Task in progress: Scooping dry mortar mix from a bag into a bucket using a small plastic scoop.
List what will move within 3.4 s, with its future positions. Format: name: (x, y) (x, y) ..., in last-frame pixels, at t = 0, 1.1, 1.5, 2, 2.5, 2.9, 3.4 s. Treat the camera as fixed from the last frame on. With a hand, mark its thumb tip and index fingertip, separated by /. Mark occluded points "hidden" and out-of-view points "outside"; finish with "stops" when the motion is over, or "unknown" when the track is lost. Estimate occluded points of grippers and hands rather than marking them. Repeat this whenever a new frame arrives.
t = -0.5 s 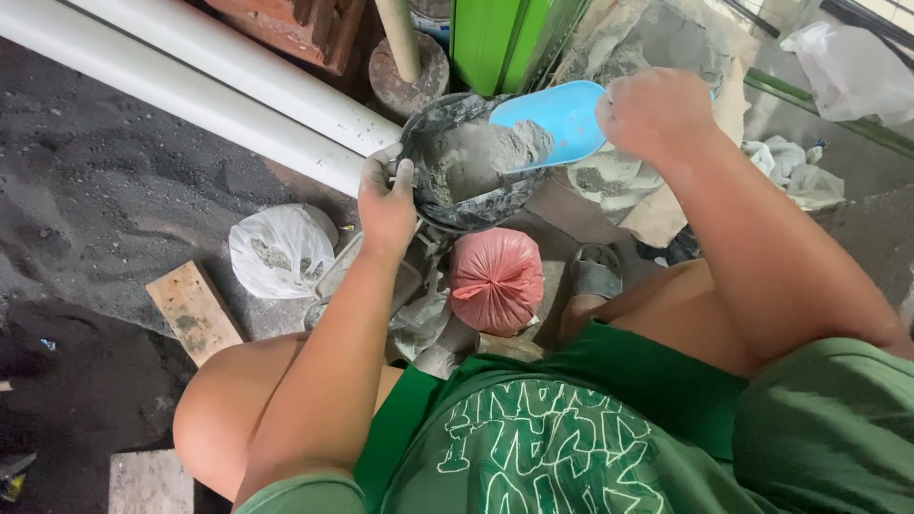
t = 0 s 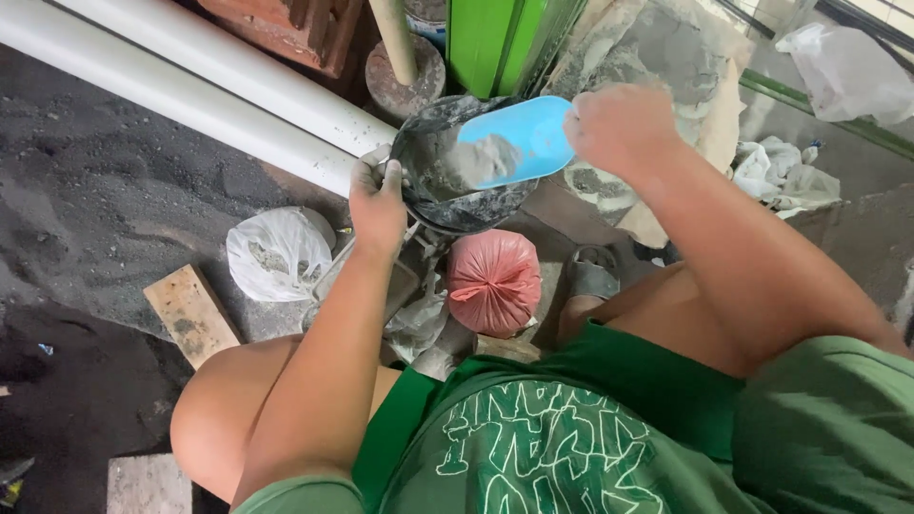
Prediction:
blue plastic scoop: (524, 140) (530, 122) (525, 125) (515, 143) (495, 152) (484, 153) (498, 143)
left hand: (392, 164)/(388, 152) (388, 167)/(388, 156) (404, 161)/(400, 147) (390, 155)/(389, 174) (397, 173)/(392, 179) (390, 167)/(395, 167) (388, 167)/(375, 171)
right hand: (588, 112)/(608, 135) (603, 102)/(616, 126) (599, 101)/(607, 124) (575, 124)/(575, 142) (556, 131)/(554, 156) (545, 138)/(544, 158) (544, 148)/(566, 155)

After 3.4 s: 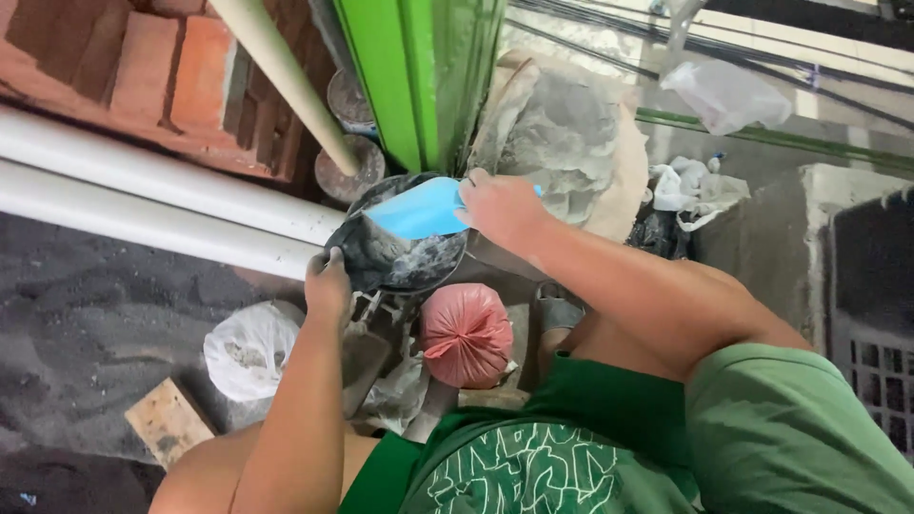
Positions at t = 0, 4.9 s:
blue plastic scoop: (423, 208) (575, 144)
left hand: (333, 247)/(326, 253) (341, 314)/(304, 299)
right hand: (464, 205)/(482, 207) (610, 142)/(632, 150)

